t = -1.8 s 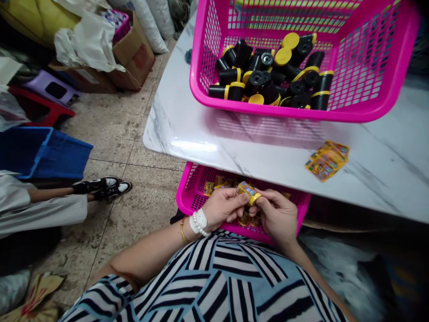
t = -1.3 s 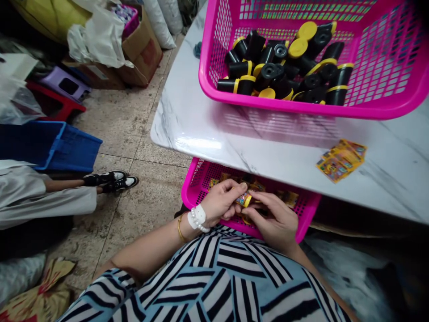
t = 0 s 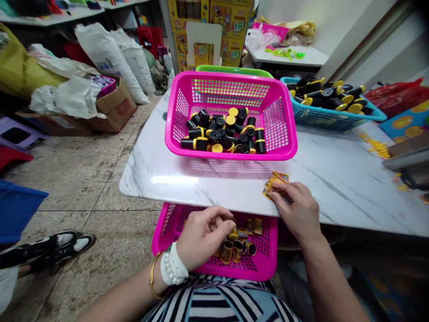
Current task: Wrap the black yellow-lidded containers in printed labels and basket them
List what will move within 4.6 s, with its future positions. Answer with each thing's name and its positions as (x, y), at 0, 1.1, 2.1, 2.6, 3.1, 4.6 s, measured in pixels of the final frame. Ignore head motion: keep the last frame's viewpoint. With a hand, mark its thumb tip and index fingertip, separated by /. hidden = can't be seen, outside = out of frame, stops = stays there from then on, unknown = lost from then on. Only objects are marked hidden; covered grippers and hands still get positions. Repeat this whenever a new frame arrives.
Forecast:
yellow printed label sleeve: (272, 186) (234, 207) (214, 191) (215, 186) (219, 188) (225, 196)
black yellow-lidded container: hidden hidden hidden (243, 180) (237, 186) (229, 198)
left hand: (234, 221)/(234, 220) (224, 206)/(225, 214) (214, 189)/(213, 202) (213, 184)/(215, 188) (218, 185)/(219, 189) (225, 191)/(232, 191)
right hand: (270, 190)/(272, 189) (241, 197)/(238, 209) (250, 123)/(256, 127) (248, 181)/(248, 167) (236, 192)/(240, 177) (238, 208)/(235, 195)

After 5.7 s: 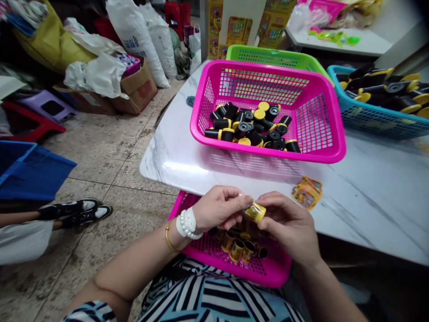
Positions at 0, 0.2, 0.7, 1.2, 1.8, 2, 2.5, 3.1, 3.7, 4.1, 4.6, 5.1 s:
yellow printed label sleeve: (254, 211) (254, 218) (244, 225) (236, 224) hidden hidden hidden hidden hidden hidden hidden hidden
black yellow-lidded container: (255, 212) (256, 220) (245, 228) (236, 224) hidden hidden hidden hidden hidden hidden hidden hidden
yellow printed label sleeve: hidden hidden hidden (302, 191) (244, 203) (249, 204) (252, 191) (244, 190) (235, 189) (235, 176) (241, 180) (244, 184)
black yellow-lidded container: hidden hidden hidden hidden hidden hidden hidden hidden hidden (291, 127) (268, 189) (265, 189)
left hand: (258, 197)/(248, 212) (256, 205)/(253, 212) (257, 220)/(245, 233) (238, 211)/(234, 229) (251, 198)/(246, 208) (251, 203)/(246, 210) (242, 178)/(239, 188) (247, 192)/(245, 199) (233, 179)/(232, 185) (231, 168)/(228, 175) (238, 174)/(234, 180) (242, 176)/(238, 181)
right hand: (257, 220)/(260, 204) (260, 228)/(262, 217) (251, 236)/(252, 234) (299, 194)/(300, 196) (256, 204)/(260, 178) (251, 197)/(245, 185) (257, 184)/(256, 191) (249, 198)/(247, 203) (289, 139)/(272, 134) (283, 138)/(288, 127) (267, 197)/(266, 160) (260, 195)/(251, 174)

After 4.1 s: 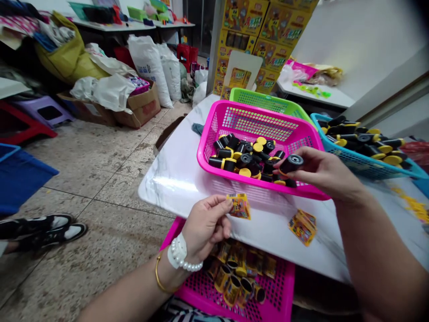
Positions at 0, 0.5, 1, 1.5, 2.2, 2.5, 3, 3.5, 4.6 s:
yellow printed label sleeve: (239, 207) (245, 212) (249, 217) (248, 221) (250, 236) (250, 242) (239, 239) (247, 243) (245, 247)
black yellow-lidded container: (290, 165) (273, 226) (270, 224) (262, 228) (255, 239) (253, 243) (242, 239) (248, 243) (246, 249)
left hand: (237, 199)/(231, 205) (243, 206)/(238, 210) (247, 209)/(242, 212) (240, 212)/(236, 210) (263, 245)/(258, 224) (261, 253)/(260, 236) (251, 242)/(245, 233) (260, 259)/(256, 225) (254, 254)/(250, 245)
right hand: (284, 174)/(286, 164) (273, 234)/(271, 196) (265, 230)/(255, 207) (252, 234)/(259, 221) (263, 253)/(267, 234) (259, 253)/(264, 233) (254, 252)/(255, 226) (254, 253)/(255, 244) (248, 261)/(249, 245)

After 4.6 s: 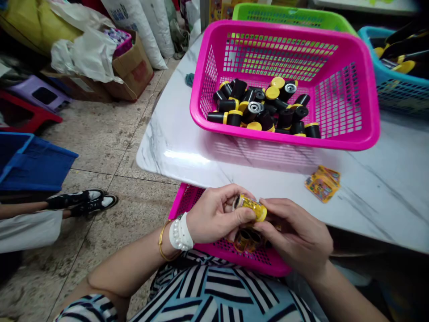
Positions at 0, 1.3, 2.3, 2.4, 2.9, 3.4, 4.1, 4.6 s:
yellow printed label sleeve: (251, 207) (248, 220) hidden hidden hidden hidden hidden hidden
black yellow-lidded container: (252, 208) (248, 222) hidden hidden hidden hidden hidden hidden
yellow printed label sleeve: hidden hidden (266, 182) (263, 176) (288, 166) (277, 182) (247, 179) (245, 177)
yellow printed label sleeve: hidden hidden (256, 193) (257, 187) (265, 172) stops
left hand: (261, 213)/(257, 205) (256, 216)/(244, 227) (263, 172)/(250, 188) (262, 162)/(252, 180) (268, 168)/(264, 179) (272, 181)/(265, 190) (245, 170)/(245, 182) (247, 172)/(242, 177)
right hand: (254, 220)/(256, 205) (279, 225)/(275, 223) (263, 180)/(261, 179) (263, 172)/(263, 183) (291, 164)/(284, 170) (285, 185)/(275, 201) (266, 171)/(258, 183) (273, 107)/(272, 90)

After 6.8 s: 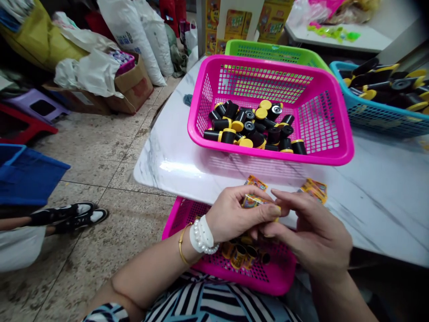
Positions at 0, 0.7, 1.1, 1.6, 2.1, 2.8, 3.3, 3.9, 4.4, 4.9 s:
yellow printed label sleeve: (253, 202) (252, 213) (252, 210) (254, 216) (254, 249) (249, 243) hidden hidden hidden hidden
black yellow-lidded container: (264, 207) (258, 215) (255, 211) (258, 216) (256, 250) (251, 245) (232, 226) hidden hidden hidden
yellow printed label sleeve: hidden hidden hidden hidden hidden hidden (308, 192) (266, 211) (264, 205) (254, 202)
left hand: (285, 210)/(276, 207) (268, 221)/(264, 202) (260, 217)/(264, 205) (265, 224)/(258, 215) (255, 238)/(253, 233) (256, 239)/(249, 243) (241, 232)/(238, 227) (265, 203)/(262, 210) (258, 211)/(259, 211) (255, 212)/(254, 209)
right hand: (259, 223)/(271, 193) (268, 226)/(270, 215) (258, 218)/(262, 208) (263, 226)/(264, 210) (266, 256)/(262, 244) (255, 255)/(256, 245) (312, 197)/(310, 199) (268, 208)/(263, 199) (268, 201)/(265, 214) (256, 208)/(254, 219)

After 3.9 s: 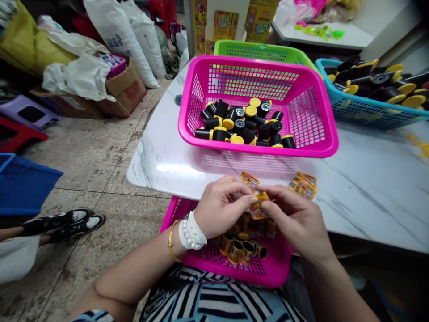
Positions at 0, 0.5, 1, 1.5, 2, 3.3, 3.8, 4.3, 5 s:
yellow printed label sleeve: (259, 205) (256, 199) (247, 197) (242, 189) (234, 179) (236, 176) (232, 187) (232, 187) (236, 200)
black yellow-lidded container: hidden hidden hidden hidden (295, 116) (271, 189) (278, 192) (272, 182) (274, 185)
left hand: (257, 197)/(255, 204) (250, 205)/(252, 206) (247, 206)/(247, 203) (239, 190)/(243, 196) (232, 178)/(227, 182) (239, 174)/(231, 178) (236, 187)/(226, 191) (234, 186)/(226, 190) (233, 190)/(228, 190)
right hand: (260, 202)/(255, 194) (260, 195)/(258, 208) (249, 203)/(248, 213) (274, 132)/(275, 123) (285, 128)/(292, 109) (267, 198)/(274, 175) (276, 200)/(278, 177) (273, 170)/(270, 183) (277, 192)/(274, 178)

